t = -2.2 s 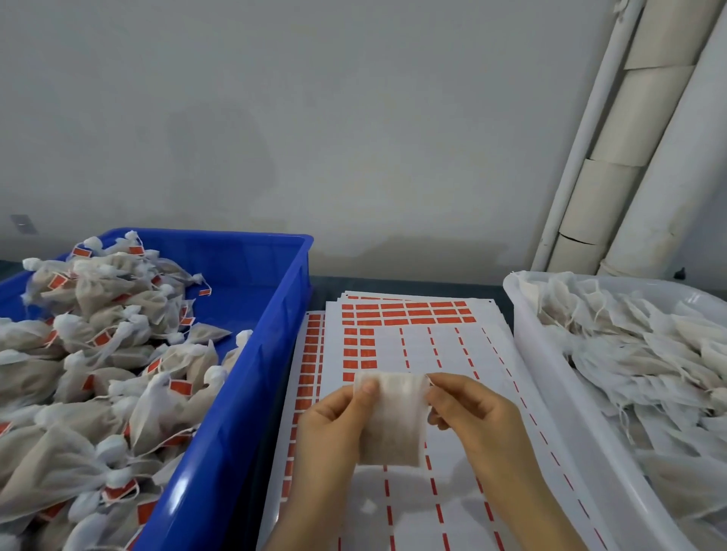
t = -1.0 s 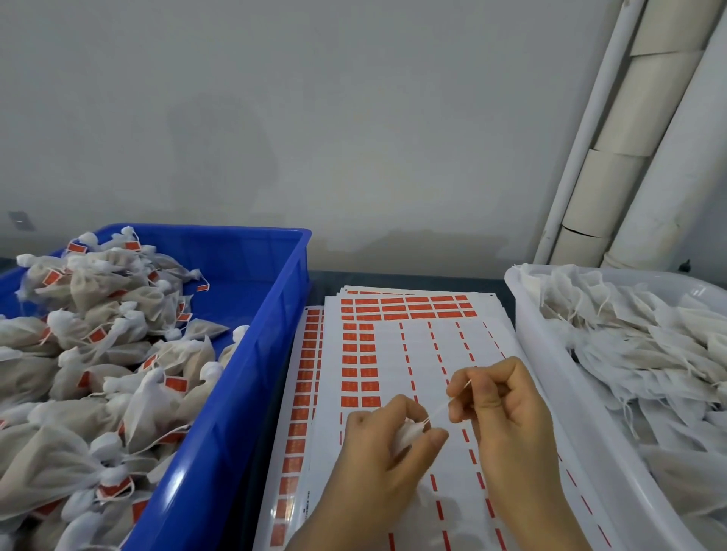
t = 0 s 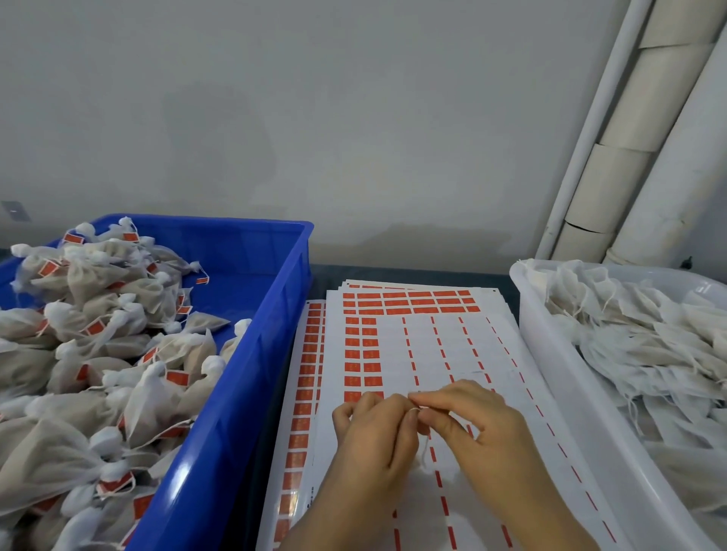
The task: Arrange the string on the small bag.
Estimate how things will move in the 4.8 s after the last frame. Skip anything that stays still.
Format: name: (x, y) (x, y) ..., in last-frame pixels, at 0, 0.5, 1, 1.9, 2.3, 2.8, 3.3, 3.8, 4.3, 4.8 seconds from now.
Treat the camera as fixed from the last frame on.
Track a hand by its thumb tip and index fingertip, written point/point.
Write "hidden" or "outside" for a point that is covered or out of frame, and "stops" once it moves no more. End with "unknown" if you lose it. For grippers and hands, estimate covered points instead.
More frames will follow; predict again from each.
small white drawstring bag: (406, 426) (402, 422) (418, 444) (405, 470) (405, 479) (404, 452) (398, 426) (403, 424) (393, 430) (392, 421)
left hand: (416, 405)/(431, 424) (426, 409)/(418, 392) (414, 386)/(431, 425) (409, 456)/(405, 468) (409, 449)/(399, 481) (401, 418)/(406, 440) (397, 393)/(391, 401) (406, 400)/(407, 394) (394, 403)/(401, 405) (396, 391)/(398, 407)
right hand: (416, 411)/(401, 391) (420, 410)/(422, 408) (431, 397)/(433, 408) (400, 466)/(401, 460) (394, 455)/(399, 457) (392, 447)/(405, 449) (392, 447)/(404, 438) (393, 423)/(405, 422) (389, 433)/(392, 424) (392, 414)/(398, 420)

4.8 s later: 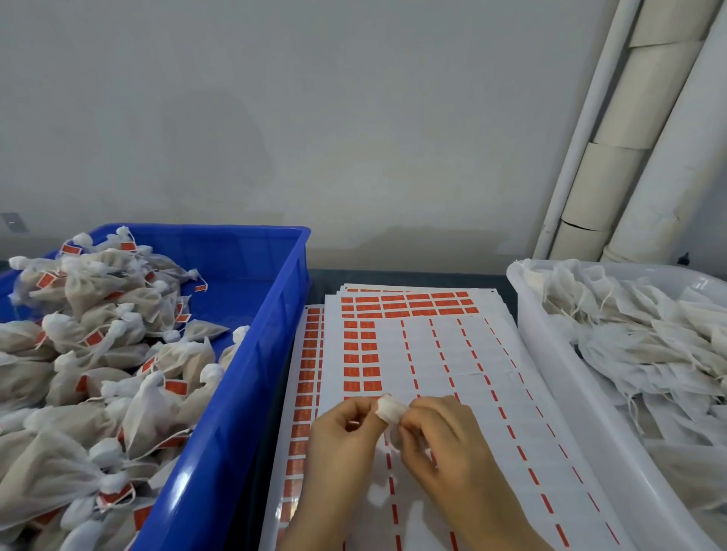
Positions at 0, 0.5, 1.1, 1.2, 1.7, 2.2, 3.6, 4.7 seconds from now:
small white drawstring bag: (391, 425) (389, 431) (417, 446) (418, 451) (420, 466) (419, 455) (412, 493) (411, 459)
left hand: (394, 395)/(396, 411) (397, 408)/(407, 402) (406, 408)/(420, 417) (411, 412)/(424, 423) (424, 438)/(433, 422) (407, 422)/(421, 429) (426, 416)/(433, 429) (417, 416)/(423, 399)
right hand: (390, 419)/(397, 424) (392, 420)/(394, 427) (424, 408)/(423, 406) (420, 414)/(427, 410) (419, 421)/(414, 417) (429, 391)/(419, 393) (426, 423)/(415, 437) (453, 390)/(442, 401)

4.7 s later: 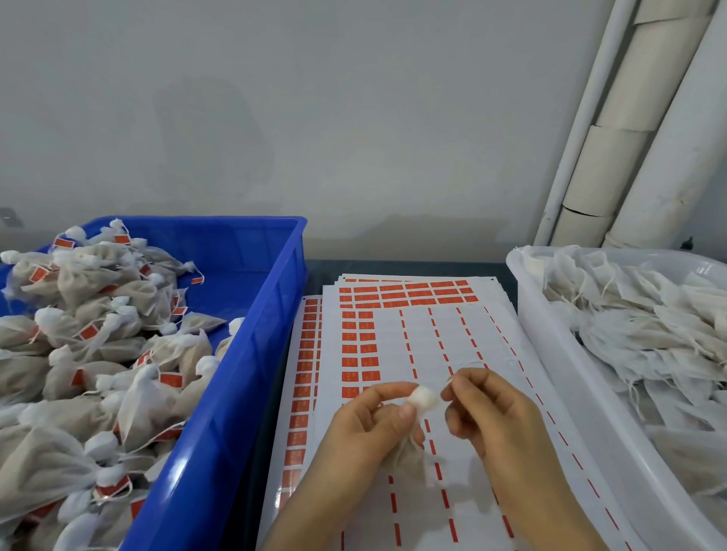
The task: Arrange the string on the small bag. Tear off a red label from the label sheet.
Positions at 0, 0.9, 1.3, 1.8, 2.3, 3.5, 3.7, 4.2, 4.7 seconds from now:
small white drawstring bag: (409, 449) (411, 479) (420, 480) (412, 487) (407, 501) hidden hidden hidden hidden
red label: (357, 392) (357, 392) (357, 392) (357, 392) (357, 392) (357, 392) (357, 392) (351, 362) (361, 364)
white sheet of red labels: (453, 429) (453, 429) (453, 429) (453, 429) (453, 429) (453, 424) (454, 421) (441, 398) (442, 400)
left hand: (414, 406)/(421, 389) (438, 411)/(447, 423) (435, 419)/(452, 441) (426, 407)/(442, 415) (411, 436)/(437, 433) (346, 373)/(325, 372) (354, 371)/(348, 392) (346, 364)/(354, 366) (350, 369)/(359, 371)
right hand: (452, 380)/(440, 391) (456, 376)/(439, 394) (472, 375)/(460, 382) (438, 382)/(432, 393) (436, 386)/(439, 385) (387, 418)/(387, 389) (381, 388)/(380, 365) (350, 375)/(358, 353) (355, 375)/(360, 363)

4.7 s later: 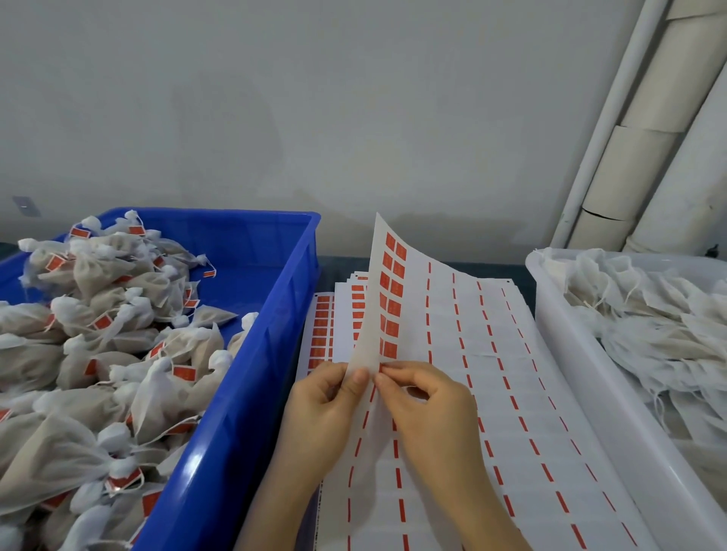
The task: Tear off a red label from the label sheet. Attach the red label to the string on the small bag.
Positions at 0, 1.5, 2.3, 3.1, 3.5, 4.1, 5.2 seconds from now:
small white drawstring bag: hidden hidden (398, 448) (392, 475) (389, 482) (393, 483) (394, 476)
red label: (384, 366) (443, 361) (467, 327) (445, 351) (440, 369) (450, 343) (406, 367)
white sheet of red labels: (466, 407) (457, 426) stops
left hand: (366, 370)/(374, 371) (308, 343)/(323, 334) (403, 377)/(416, 374) (420, 384)/(435, 393) (412, 378)/(428, 391) (421, 381)/(431, 385) (401, 375)/(415, 367)
right hand: (370, 376)/(376, 364) (463, 357)/(458, 363) (466, 344)/(461, 337) (434, 372)/(450, 319) (411, 370)/(433, 325) (443, 357)/(459, 309) (414, 378)/(415, 357)

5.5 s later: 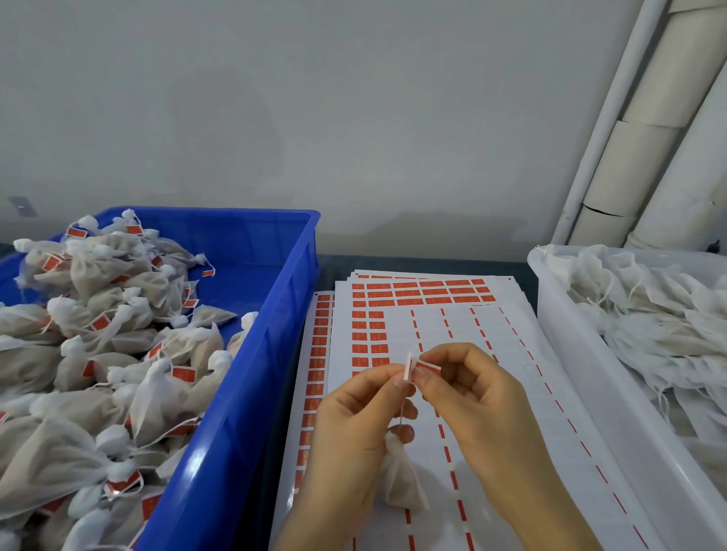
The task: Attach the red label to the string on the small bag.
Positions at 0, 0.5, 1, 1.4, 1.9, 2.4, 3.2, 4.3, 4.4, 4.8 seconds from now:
red label: (418, 366) (421, 367) (415, 382) (406, 374) (415, 375) (409, 373) (400, 366) (401, 374) (403, 377) (411, 364)
left hand: (410, 378)/(423, 368) (436, 396)/(431, 365) (410, 379)/(426, 388) (422, 379)/(413, 370) (418, 395)/(417, 362) (400, 376)/(404, 361) (393, 368)/(409, 360) (393, 365)/(409, 368) (383, 360)/(404, 364) (407, 370)/(401, 354)
right hand: (411, 370)/(421, 359) (416, 363)/(426, 354) (419, 365)/(425, 365) (413, 362)/(423, 370) (420, 355)/(417, 384) (444, 346)/(438, 329) (410, 359)/(409, 362) (405, 364)/(402, 368) (405, 365)/(404, 369) (427, 362)/(405, 359)

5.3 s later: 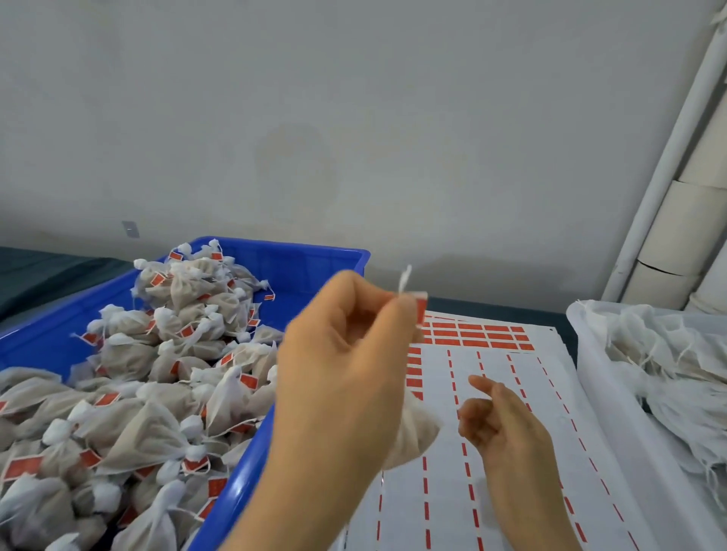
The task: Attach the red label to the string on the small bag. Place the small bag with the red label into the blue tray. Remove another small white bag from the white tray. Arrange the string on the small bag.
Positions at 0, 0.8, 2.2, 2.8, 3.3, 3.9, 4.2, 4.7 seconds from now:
small white drawstring bag: (409, 429) (245, 322) (254, 356) stops
red label: (417, 307) (225, 249) (250, 369) stops
small white drawstring bag: hidden hidden hidden (641, 383) (687, 395) (497, 401) (436, 436) (418, 439)
left hand: (427, 300)/(418, 309) (218, 243)/(218, 248) (489, 481)/(497, 485) (453, 459)/(466, 463) (444, 459)/(461, 463) (540, 456)/(509, 351) (462, 392)/(468, 383) (449, 413)/(443, 412)
right hand: (486, 384)/(465, 380) (484, 396)/(473, 391) outside (638, 376)/(661, 399) (684, 333)/(684, 343) (538, 282)/(529, 296) (461, 332)/(454, 339) (477, 388)/(459, 395)

